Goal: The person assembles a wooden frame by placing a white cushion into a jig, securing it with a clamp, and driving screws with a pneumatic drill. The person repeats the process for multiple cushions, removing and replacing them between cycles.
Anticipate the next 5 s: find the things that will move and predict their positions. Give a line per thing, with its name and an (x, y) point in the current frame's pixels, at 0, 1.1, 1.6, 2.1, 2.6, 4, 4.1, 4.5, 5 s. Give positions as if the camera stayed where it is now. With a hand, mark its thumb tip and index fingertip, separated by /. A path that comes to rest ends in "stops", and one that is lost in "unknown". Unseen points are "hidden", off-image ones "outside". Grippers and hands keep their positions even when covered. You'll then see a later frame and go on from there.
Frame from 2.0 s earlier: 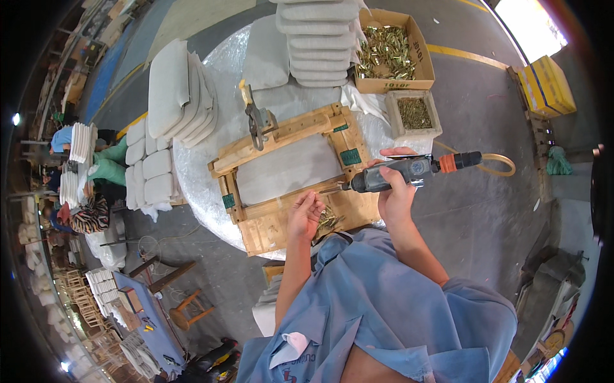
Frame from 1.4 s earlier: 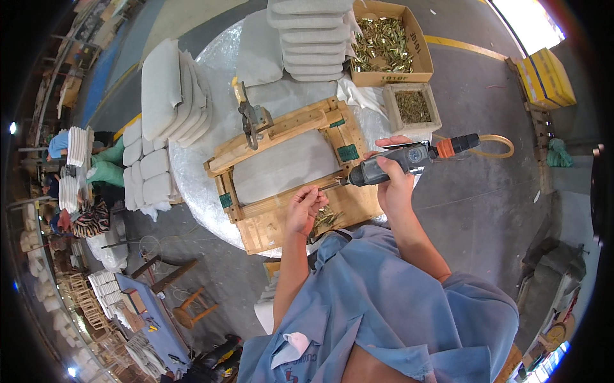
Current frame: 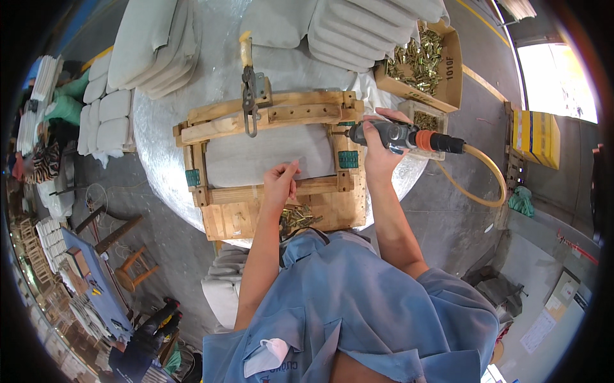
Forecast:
pneumatic drill: (398, 137) (395, 153) (400, 243) (396, 278) (393, 284) (386, 272) (386, 270) (379, 262) (364, 238)
left hand: (296, 161)/(298, 174) (275, 160)/(294, 163) (250, 204)/(290, 185) (260, 231)/(277, 222) (277, 241)/(283, 237) (275, 236)/(281, 233) (274, 234)/(280, 233) (270, 225)/(278, 224) (237, 214)/(245, 211)
right hand: (364, 123)/(388, 112) (359, 145)/(382, 130) (375, 240)/(402, 218) (371, 278)/(399, 256) (375, 283)/(403, 262) (367, 270)/(392, 250) (366, 268)/(391, 248) (357, 258)/(383, 238) (326, 232)/(353, 206)

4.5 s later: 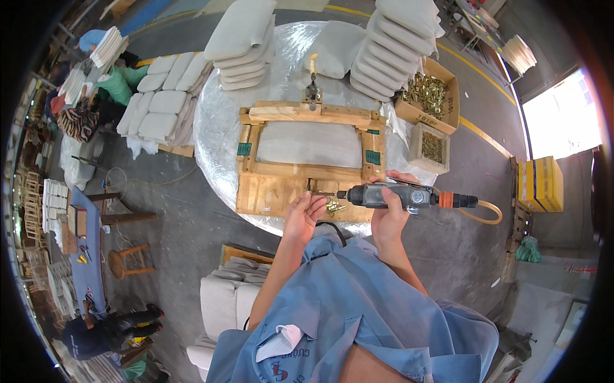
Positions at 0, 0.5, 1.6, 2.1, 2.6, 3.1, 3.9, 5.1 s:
pneumatic drill: (402, 196) (390, 150) (284, 92) (280, 95) (276, 98) (262, 85) (297, 106) (397, 167)
left hand: (304, 193)/(310, 194) (275, 185)/(280, 188) (269, 152)/(267, 139) (269, 151)/(267, 140) (270, 152)/(266, 139) (269, 152)/(266, 139) (262, 160)/(260, 152) (290, 185)/(292, 172)
right hand: (383, 190)/(403, 174) (363, 150)/(381, 129) (263, 105)/(271, 85) (262, 108)/(265, 88) (257, 112)/(261, 91) (246, 104)/(248, 88) (276, 117)/(281, 99) (377, 164)/(392, 145)

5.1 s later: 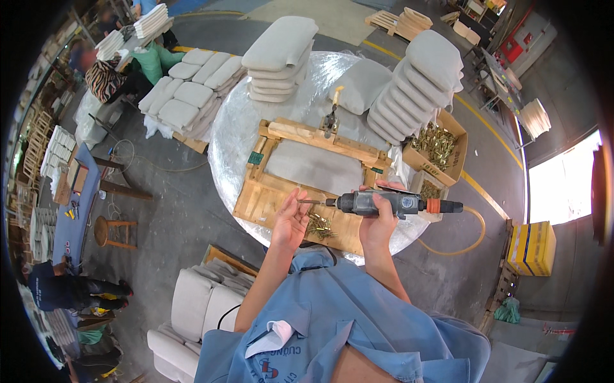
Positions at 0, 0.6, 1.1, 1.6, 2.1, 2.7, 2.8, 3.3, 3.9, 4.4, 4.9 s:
pneumatic drill: (391, 203) (388, 191) (377, 157) (306, 108) (295, 105) (294, 106) (294, 106) (294, 106) (289, 106) (272, 100) (302, 118)
left hand: (292, 200)/(296, 190) (298, 193)/(304, 187) (265, 159)/(252, 154) (275, 158)/(256, 155) stops
right hand: (374, 197)/(391, 183) (369, 189)/(386, 174) (361, 158)/(378, 145) (289, 118)/(302, 100) (280, 115)/(289, 102) (280, 116)/(288, 102) (280, 116)/(288, 102) (280, 116)/(287, 102) (275, 114)/(281, 101) (261, 120)/(264, 108) (289, 126)/(297, 109)

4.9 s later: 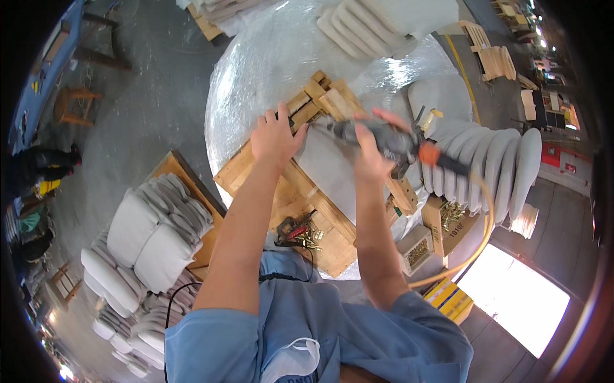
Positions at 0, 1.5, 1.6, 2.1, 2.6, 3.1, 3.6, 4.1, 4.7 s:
pneumatic drill: (393, 145) (392, 237) stops
wooden bar: (350, 115) (350, 115) (350, 115) (350, 115) (350, 115) (350, 115) (350, 115) (350, 115) (364, 136)
yellow-handled toggle clamp: (422, 129) (422, 129) (422, 129) (400, 135) (414, 137) (425, 137) (415, 142) stops
red-handled toggle clamp: (296, 228) (296, 228) (296, 228) (296, 228) (296, 228) (296, 228) (296, 228) (303, 224) (286, 239)
left hand: (303, 126)/(280, 107) (293, 120)/(268, 97) (292, 121)/(268, 99) (294, 124)/(271, 101) (292, 125)/(268, 103) (291, 123)/(268, 98) (292, 126)/(273, 99) (290, 121)/(276, 92) (336, 130)/(357, 112)
right hand: (362, 129)/(389, 114) (391, 243)/(386, 231) (403, 232)/(398, 220) (430, 88)/(421, 90) (450, 84)/(438, 93) (451, 103)/(441, 115) (401, 152)/(410, 149) (303, 202)/(304, 200) (273, 241)/(269, 242)

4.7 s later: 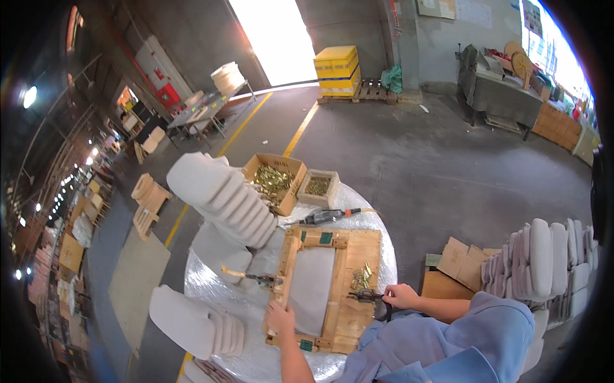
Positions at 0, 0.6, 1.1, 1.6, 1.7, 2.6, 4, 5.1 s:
white cushion: (311, 289) (311, 289) (311, 289) (307, 293) (308, 292) (309, 293) (331, 277) (189, 284)
wooden bar: (284, 282) (316, 332) (295, 373) (296, 369) (295, 367) (294, 368) (295, 368) (278, 360)
left hand: (292, 308)/(272, 302) (328, 362)/(323, 357) (323, 375)/(319, 375) (319, 367)/(315, 372) (319, 365)/(315, 373) (291, 357)/(270, 362) (305, 364)/(287, 366) (187, 315)/(194, 307)
right hand: (381, 299)/(385, 297) (369, 301)/(368, 297) (335, 300)/(331, 296) (346, 306)/(339, 300) (346, 308)/(340, 301) (341, 310)/(341, 297) (331, 265)/(338, 255) (326, 293)/(322, 282)

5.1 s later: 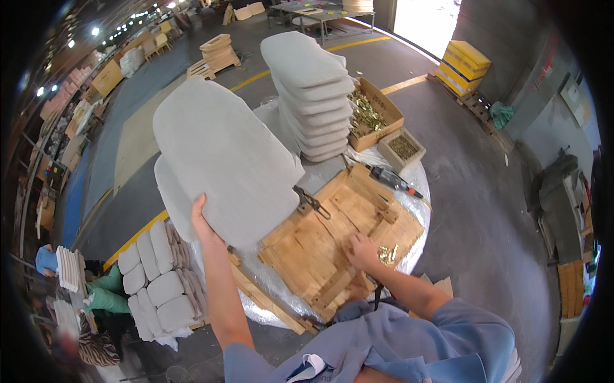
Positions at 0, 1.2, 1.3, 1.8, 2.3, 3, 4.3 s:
white cushion: (228, 161) (269, 132) stops
white cushion: (173, 199) (173, 199) (173, 199) (195, 184) (189, 184) (249, 212) (310, 278)
left hand: (203, 194)/(212, 187) (264, 163)/(254, 161) (252, 174)/(243, 169) (190, 217)/(186, 224) (185, 213)/(187, 212) (236, 278)/(234, 268) (290, 299)/(296, 284)
right hand: (344, 249)/(348, 236) (344, 256)/(344, 242) (345, 257)/(345, 243) (343, 252)/(346, 240) (341, 255)/(345, 241) (335, 244)/(340, 233) (343, 373)/(324, 370)

